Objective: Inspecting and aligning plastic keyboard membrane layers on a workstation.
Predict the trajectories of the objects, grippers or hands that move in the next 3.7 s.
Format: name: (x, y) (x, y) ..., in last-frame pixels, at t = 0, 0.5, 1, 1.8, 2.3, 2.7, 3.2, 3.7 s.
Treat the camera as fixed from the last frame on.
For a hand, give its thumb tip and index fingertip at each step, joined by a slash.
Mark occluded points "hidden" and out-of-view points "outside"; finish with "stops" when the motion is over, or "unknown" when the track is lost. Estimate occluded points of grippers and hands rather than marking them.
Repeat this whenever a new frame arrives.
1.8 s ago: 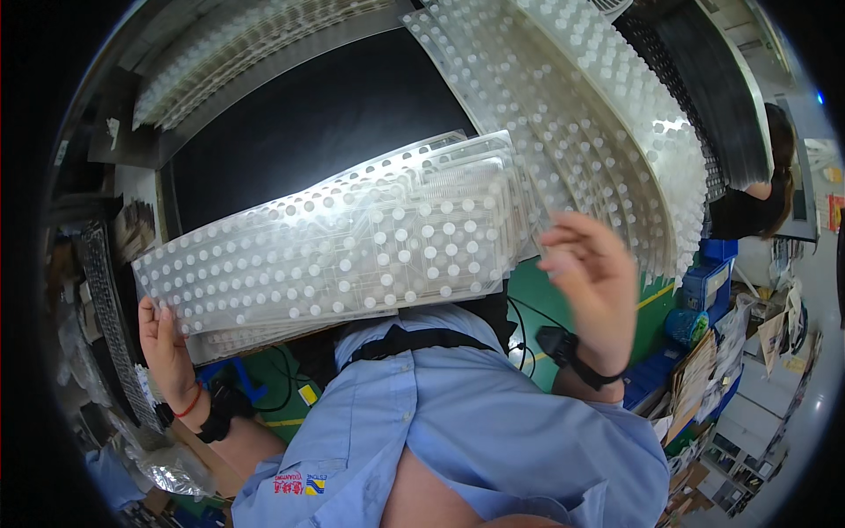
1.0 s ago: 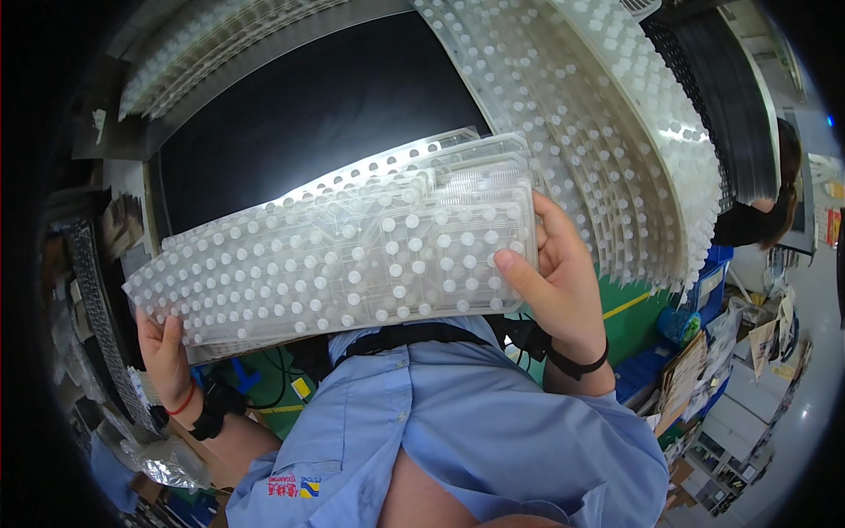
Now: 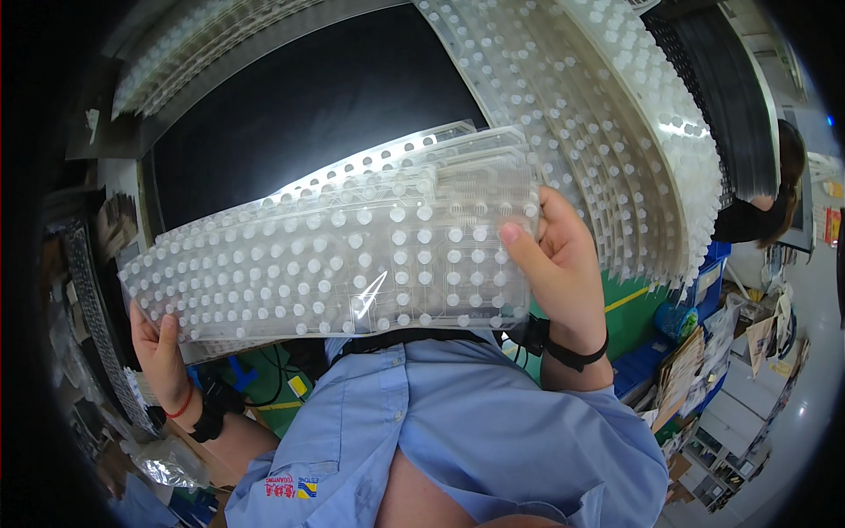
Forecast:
clear keyboard membrane with white domes: (330, 268) (340, 277) (698, 70) (664, 96) stops
clear keyboard membrane with white domes: hidden hidden (312, 258) (306, 260) (306, 264) (316, 343) (318, 284) (321, 284)
left hand: (168, 315)/(151, 278) (141, 314)/(142, 274) (147, 307)/(145, 273) (161, 294)/(160, 273) (153, 305)/(147, 284) (132, 363)/(136, 365) (151, 314)/(148, 292) (162, 314)/(156, 287)
right hand: (507, 229)/(500, 193) (502, 287)/(518, 221) (740, 294)/(753, 265) (632, 290)/(645, 240) (464, 272)/(505, 202) (482, 320)/(478, 294) (508, 282)/(489, 278) (484, 276)/(516, 216)

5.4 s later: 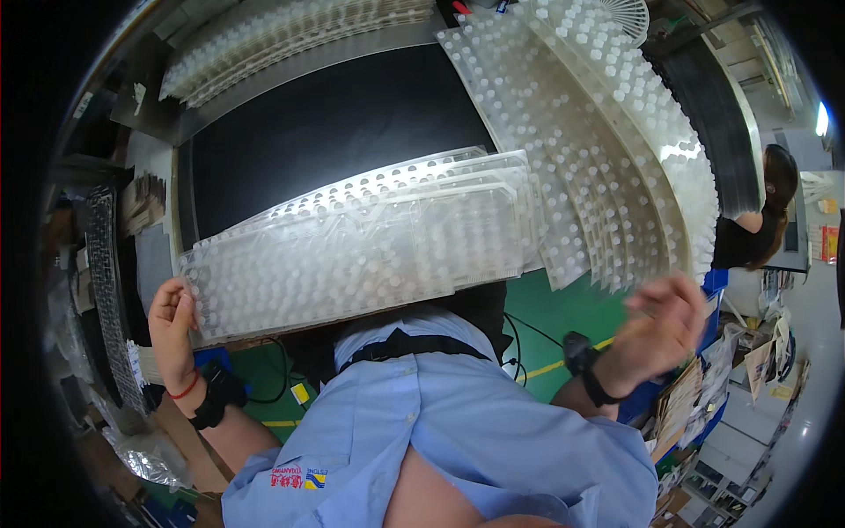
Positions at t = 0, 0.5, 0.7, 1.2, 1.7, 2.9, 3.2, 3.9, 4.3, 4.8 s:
clear keyboard membrane with white domes: (346, 264) (354, 278) (368, 305) (362, 253) (354, 251) (399, 240) (691, 107) (661, 107) stops
clear keyboard membrane with white domes: hidden hidden hidden hidden hidden hidden (359, 241) (357, 251) (364, 311) (384, 250)
left hand: (183, 292)/(186, 284) (163, 307)/(162, 310) (147, 330)/(144, 334) (177, 289)/(184, 269) (189, 292)/(184, 269) (171, 288)/(154, 255) (219, 286)/(198, 244) (185, 277)/(184, 266) (157, 328)/(154, 327) (200, 284)/(198, 258)
right hand: (667, 306)/(677, 270) (530, 264)/(537, 241) (559, 272)/(565, 266) (538, 224)/(532, 199) (511, 241)/(521, 199) (625, 298)/(634, 253) (737, 280)/(742, 262) (567, 278)/(589, 238) (538, 268)/(531, 254) (527, 237)/(534, 201)

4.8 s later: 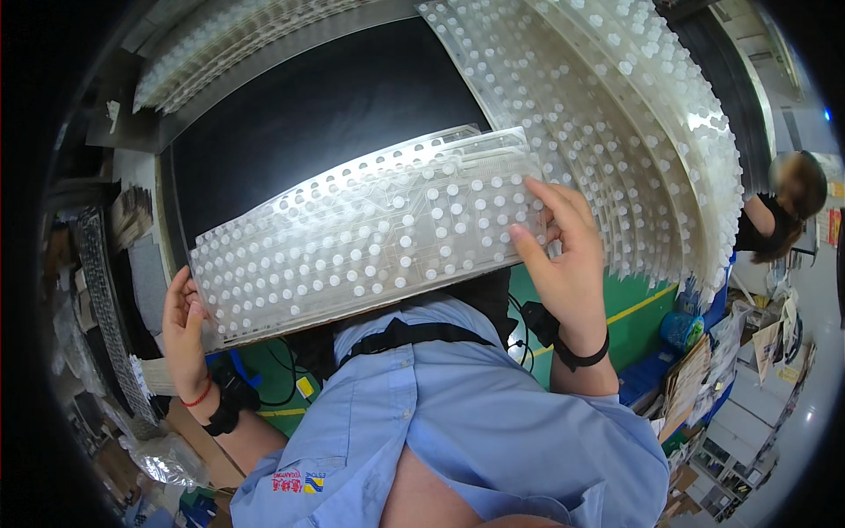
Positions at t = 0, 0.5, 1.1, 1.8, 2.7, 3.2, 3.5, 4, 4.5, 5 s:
clear keyboard membrane with white domes: (370, 251) (369, 250) (408, 176) (663, 79) stops
clear flat membrane with circuit traces: hidden hidden hidden (355, 241) (361, 245) (338, 257) (339, 254) (335, 229) (330, 207) (340, 201)
left hand: (192, 299)/(188, 272) (201, 298)/(192, 265) (188, 292)/(186, 269) (192, 289)/(191, 264) (213, 294)/(193, 258) (183, 293)/(186, 284) (182, 291)/(187, 286) (176, 280)/(183, 268) (178, 261)/(184, 257) unknown
right hand: (524, 230)/(530, 189) (509, 237)/(543, 180) (681, 255)/(695, 222) (740, 267)/(799, 292) (639, 142)/(668, 99) (504, 234)/(524, 181) (510, 217)/(528, 173) (533, 178)/(532, 147) (524, 148)/(522, 134) (523, 146)/(522, 139)

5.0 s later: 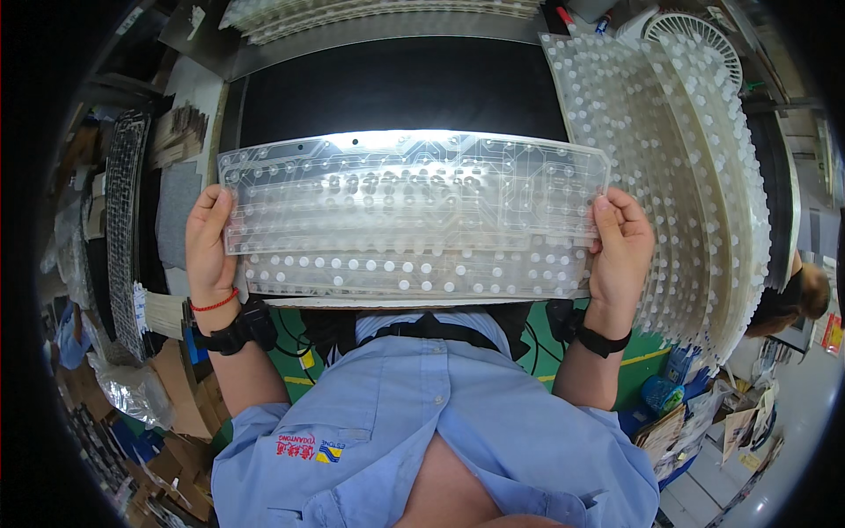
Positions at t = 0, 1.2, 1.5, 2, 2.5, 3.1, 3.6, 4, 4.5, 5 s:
clear flat membrane with circuit traces: (416, 193) (420, 200) (398, 86) outside hidden hidden hidden hidden hidden hidden
clear keyboard membrane with white domes: (412, 269) (412, 269) (412, 269) (424, 232) (410, 253) (443, 270) (456, 264) (414, 289) (419, 233) (417, 238)
right hand: (600, 199)/(598, 191) (610, 217)/(612, 203) (646, 239)/(641, 215) (593, 257)/(603, 234) (567, 258)/(591, 224) (545, 250)/(567, 215) (549, 248)/(567, 214) (572, 261)/(583, 247) (574, 269)/(586, 221) (574, 224)/(563, 239)

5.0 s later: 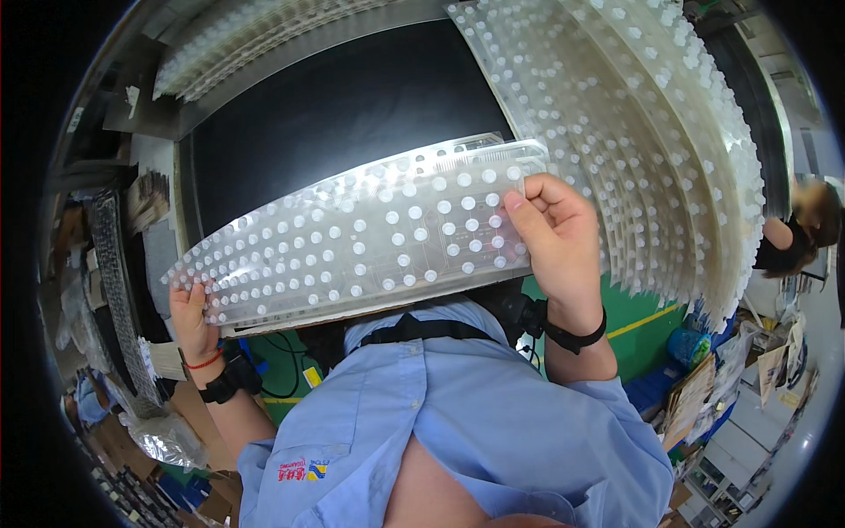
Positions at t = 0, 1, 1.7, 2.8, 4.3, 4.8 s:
clear keyboard membrane with white domes: (363, 244) (365, 249) (370, 256) (704, 112) stops
clear keyboard membrane with white domes: hidden hidden hidden (347, 256) (354, 262) (341, 286)
left hand: (198, 284)/(192, 264) (196, 282)/(192, 261) (193, 289)/(189, 267) (198, 280)/(195, 265) (210, 294)/(209, 273) (190, 307)/(183, 286)
right hand: (510, 193)/(505, 211) (498, 212)/(507, 230) (522, 234)/(514, 238) (777, 362)/(789, 355) (494, 269)/(520, 211) (473, 300)/(497, 221)

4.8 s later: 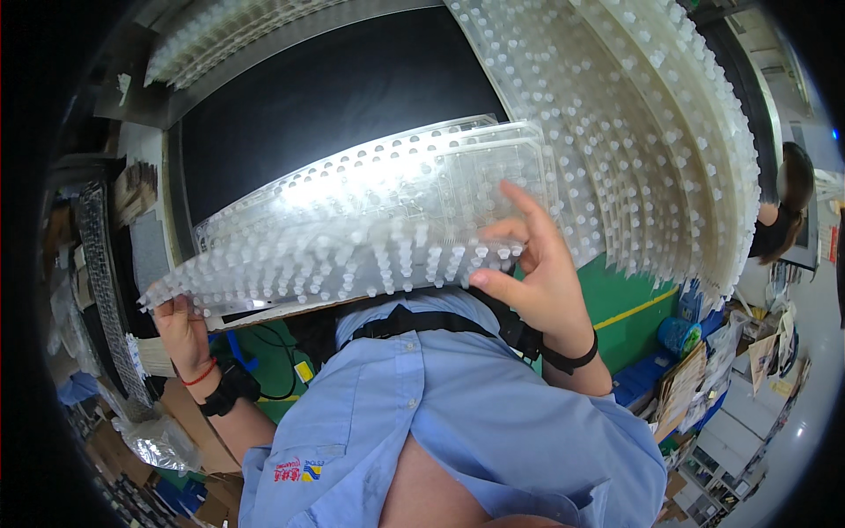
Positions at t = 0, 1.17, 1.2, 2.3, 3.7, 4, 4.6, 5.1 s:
clear keyboard membrane with white domes: (337, 264) (706, 100) (706, 100) (706, 100) (706, 100) (706, 100) (706, 100) hidden
clear keyboard membrane with white domes: hidden (356, 229) (353, 229) (367, 238) (373, 248) (387, 267) (811, 291) (720, 117)
left hand: (178, 301)/(171, 279) (206, 278)/(192, 253) (204, 278)/(193, 255) (174, 272)/(180, 250) (205, 269)/(199, 241) (186, 260)/(186, 240) (223, 263)/(196, 236) (228, 262)/(200, 231)
right hand: (471, 280)/(492, 201) (785, 316)/(789, 296) (786, 325)/(792, 309) (525, 226)/(544, 188) (508, 251)/(524, 213) (544, 276)/(535, 241) (789, 356)/(792, 332) (771, 273)/(774, 256)

